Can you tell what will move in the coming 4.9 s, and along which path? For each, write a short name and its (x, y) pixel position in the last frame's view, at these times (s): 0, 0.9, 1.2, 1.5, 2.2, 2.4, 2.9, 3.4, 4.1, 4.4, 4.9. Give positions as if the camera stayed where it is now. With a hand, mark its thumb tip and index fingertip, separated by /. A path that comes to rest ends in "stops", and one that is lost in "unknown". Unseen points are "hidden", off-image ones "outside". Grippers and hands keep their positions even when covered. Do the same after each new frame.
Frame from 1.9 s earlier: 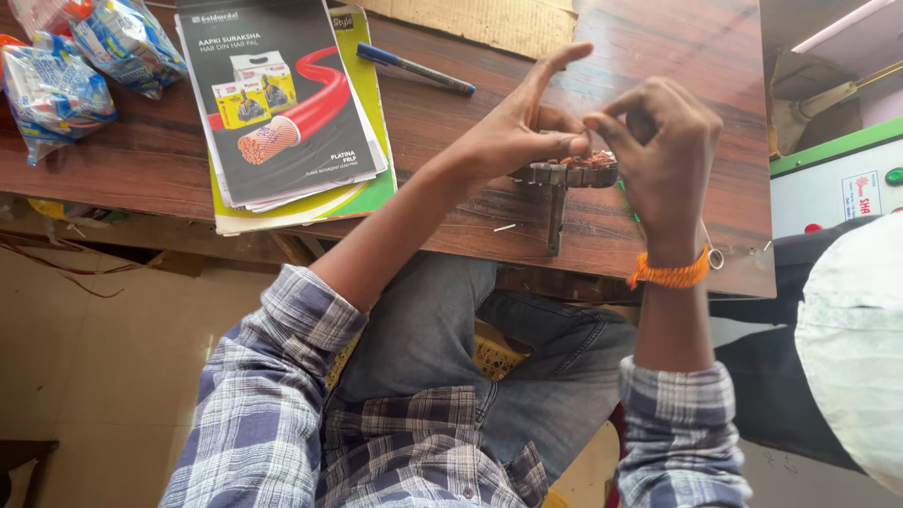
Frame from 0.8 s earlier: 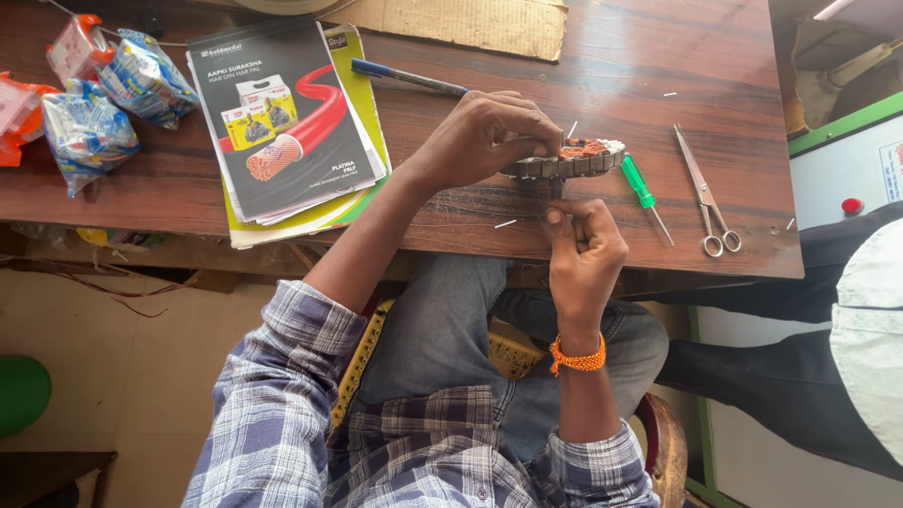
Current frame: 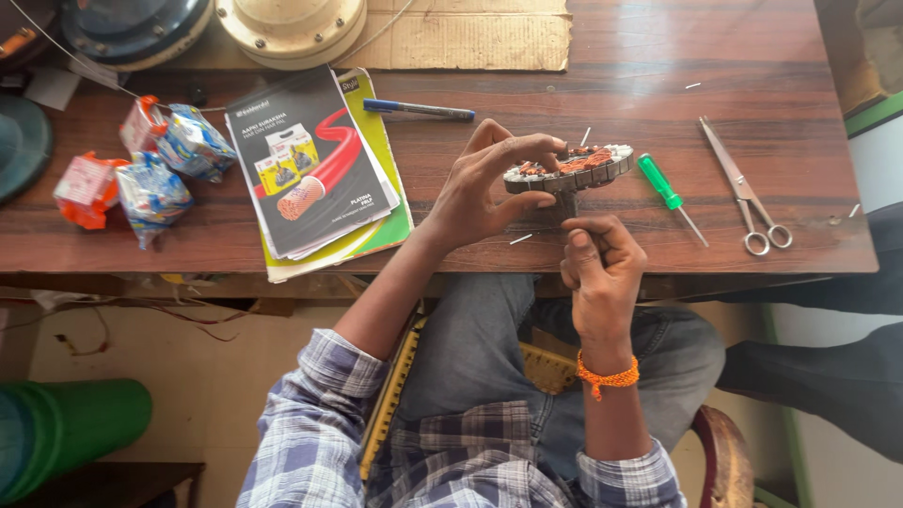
fan stator with copper windings and metal shaft: (569, 172) (529, 196) (507, 165) (486, 195) (389, 182) (407, 171) (404, 147) (402, 153) (407, 145) (406, 141) (399, 143)
left hand: (554, 207)/(559, 140) (508, 233)/(487, 128) (485, 211)/(465, 97) (467, 224)/(394, 98) (388, 228)/(291, 103) (399, 207)/(313, 90) (395, 182)/(303, 67) (395, 188)/(327, 86) (403, 185)/(336, 70) (423, 167)/(373, 68) (405, 164)/(388, 122)
right hand: (575, 230)/(568, 227) (545, 260)/(535, 261) (520, 247)/(517, 240) (506, 270)/(497, 266) (440, 268)/(431, 266) (439, 250)/(430, 249) (423, 222)/(417, 219) (431, 227)/(425, 226) (445, 240)/(442, 223) (471, 236)/(480, 222) (510, 173)/(526, 190)

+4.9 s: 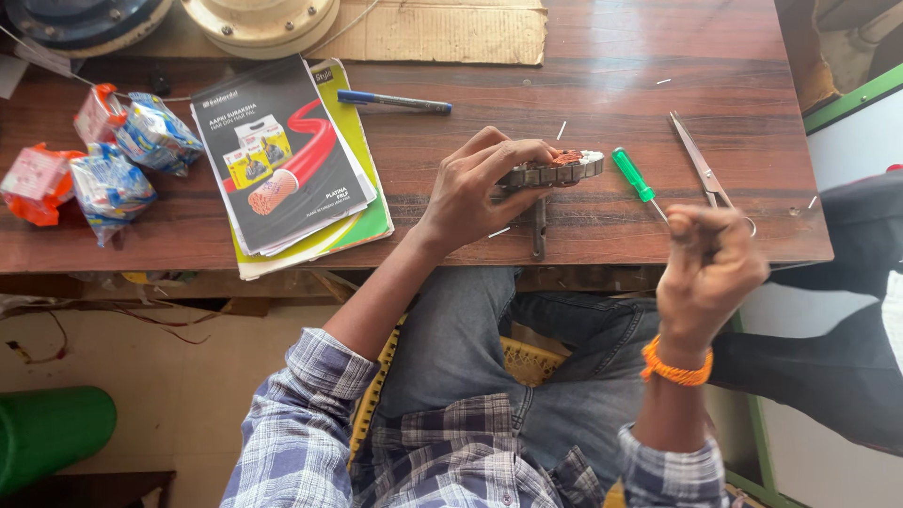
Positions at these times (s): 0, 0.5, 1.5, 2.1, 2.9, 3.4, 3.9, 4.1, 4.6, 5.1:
fan stator with copper windings and metal shaft: (552, 174) (501, 170) (517, 182) (559, 180) (510, 182) (505, 203) (540, 209) (542, 215) (521, 213) (518, 221)
left hand: (549, 194)/(548, 153) (506, 189)/(497, 149) (506, 175)/(518, 161) (563, 196)/(559, 156) (497, 155)/(463, 73) (498, 196)/(513, 113) (543, 232)/(544, 191) (547, 229)/(544, 188) (515, 179)/(501, 133) (507, 214)/(507, 183)
right hand: (672, 207)/(681, 222) (536, 79)/(553, 88) (514, 208)/(520, 211) (657, 204)/(657, 203) (507, 89)/(512, 84) (519, 203)/(529, 205) (588, 233)/(589, 234) (600, 212)/(608, 209) (527, 153)/(537, 147) (513, 245)/(520, 243)

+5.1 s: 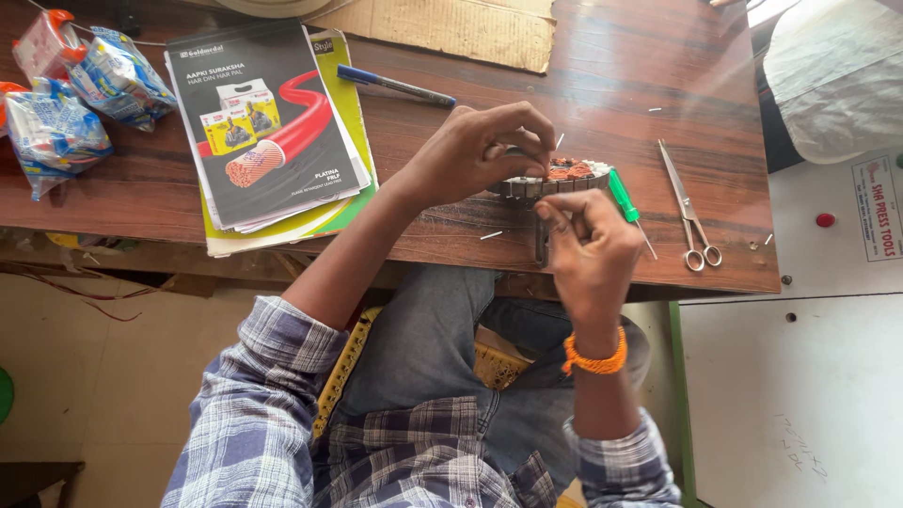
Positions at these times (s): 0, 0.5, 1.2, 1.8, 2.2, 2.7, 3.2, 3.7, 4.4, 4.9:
fan stator with copper windings and metal shaft: (555, 181) (567, 198) (542, 178) (555, 185) (547, 182) (550, 188) (531, 180) (519, 180) (543, 193) (549, 192)
left hand: (543, 173)/(551, 140) (566, 221)/(572, 181) (562, 181)/(558, 68) (557, 202)/(561, 163) (553, 203)/(548, 161) (555, 209)/(549, 171) (551, 151)/(524, 46) (513, 164)/(530, 60) (549, 215)/(555, 174) (556, 215)/(562, 162)
right hand: (542, 207)/(549, 206) (618, 210)/(625, 211) (583, 142)/(586, 136) (589, 166)/(589, 157) (579, 154)/(585, 143) (579, 148)/(590, 146) (542, 130)/(550, 118) (499, 210)/(507, 214) (584, 192)/(591, 193) (567, 148)/(571, 147)

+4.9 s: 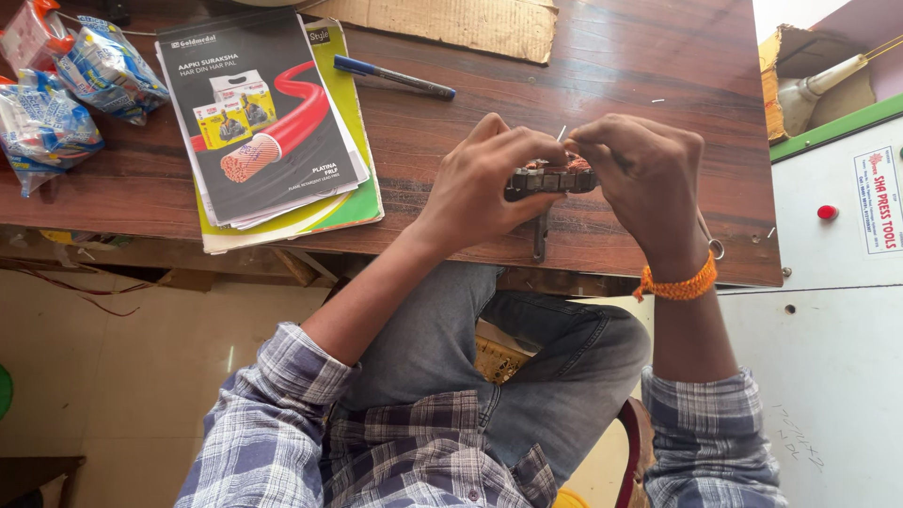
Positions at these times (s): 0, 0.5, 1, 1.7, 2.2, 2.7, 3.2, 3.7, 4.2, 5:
fan stator with copper windings and metal shaft: (552, 181) (536, 177) (540, 181) (548, 201) (544, 186) (548, 194) (570, 205) (559, 211) (558, 199) (565, 206)
left hand: (558, 203)/(564, 150) (527, 161)/(537, 54) (543, 217)/(559, 139) (562, 215)/(555, 173) (557, 164)/(546, 53) (541, 182)/(556, 151) (582, 227)/(582, 182) (557, 230)/(572, 186) (576, 192)/(581, 74) (568, 228)/(575, 186)
right hand: (570, 136)/(574, 135) (560, 153)/(577, 159) (557, 230)/(561, 243) (583, 173)/(605, 183) (562, 122)/(584, 127) (539, 224)/(550, 234) (628, 211)/(637, 217) (581, 169)/(593, 170) (570, 152)/(593, 158) (595, 235)/(596, 239)

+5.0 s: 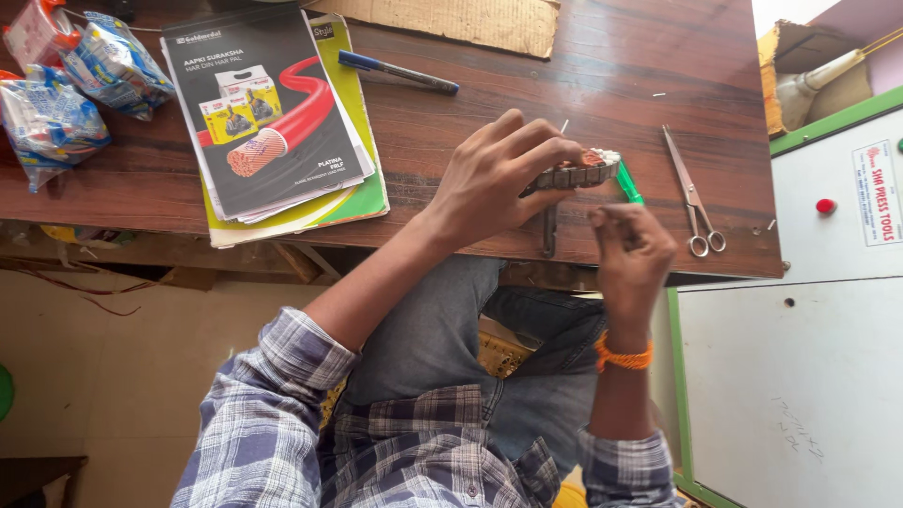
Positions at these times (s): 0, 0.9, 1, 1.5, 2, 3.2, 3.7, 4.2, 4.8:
fan stator with copper windings and metal shaft: (567, 175) (560, 171) (556, 170) (568, 172) (583, 188) (555, 174) (574, 178) (578, 188) (562, 172)
left hand: (571, 198)/(578, 154) (581, 144)/(564, 49) (575, 152)/(574, 44) (568, 189)/(587, 138) (588, 212)/(593, 165) (547, 154)/(575, 54) (577, 217)/(598, 146) (582, 204)/(585, 161) (570, 168)/(573, 64)
right hand: (597, 208)/(598, 212) (579, 107)/(596, 113) (576, 109)/(594, 120) (550, 219)/(557, 234) (618, 192)/(625, 188) (557, 181)/(573, 182) (592, 230)/(595, 243) (610, 150)/(624, 152) (582, 131)/(594, 136)

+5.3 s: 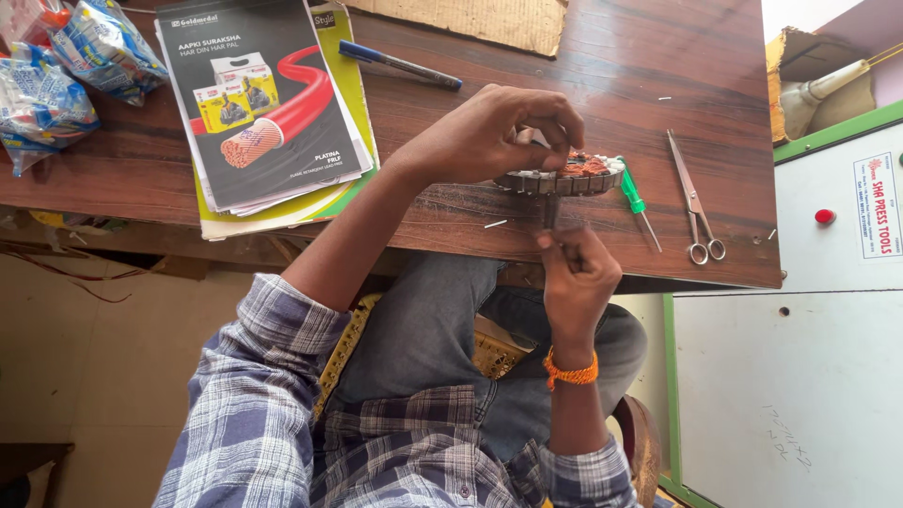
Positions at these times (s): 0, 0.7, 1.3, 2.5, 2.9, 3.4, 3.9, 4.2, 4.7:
fan stator with copper windings and metal shaft: (559, 178) (578, 187) (570, 184) (570, 193) (563, 180) (552, 181) (566, 189) (563, 198) (560, 186)
left hand: (566, 165)/(579, 138) (582, 207)/(584, 163) (589, 155)/(554, 53) (561, 210)/(577, 171) (572, 181)/(565, 128) (551, 170)/(577, 46) (556, 209)/(587, 155) (558, 212)/(574, 174) (574, 157)/(564, 52)
right hand: (550, 235)/(551, 244) (616, 153)/(624, 158) (570, 129)/(591, 123) (605, 196)/(623, 202) (583, 137)/(607, 139) (559, 181)/(569, 180) (596, 230)/(596, 233) (614, 190)/(624, 189) (590, 122)/(605, 121)

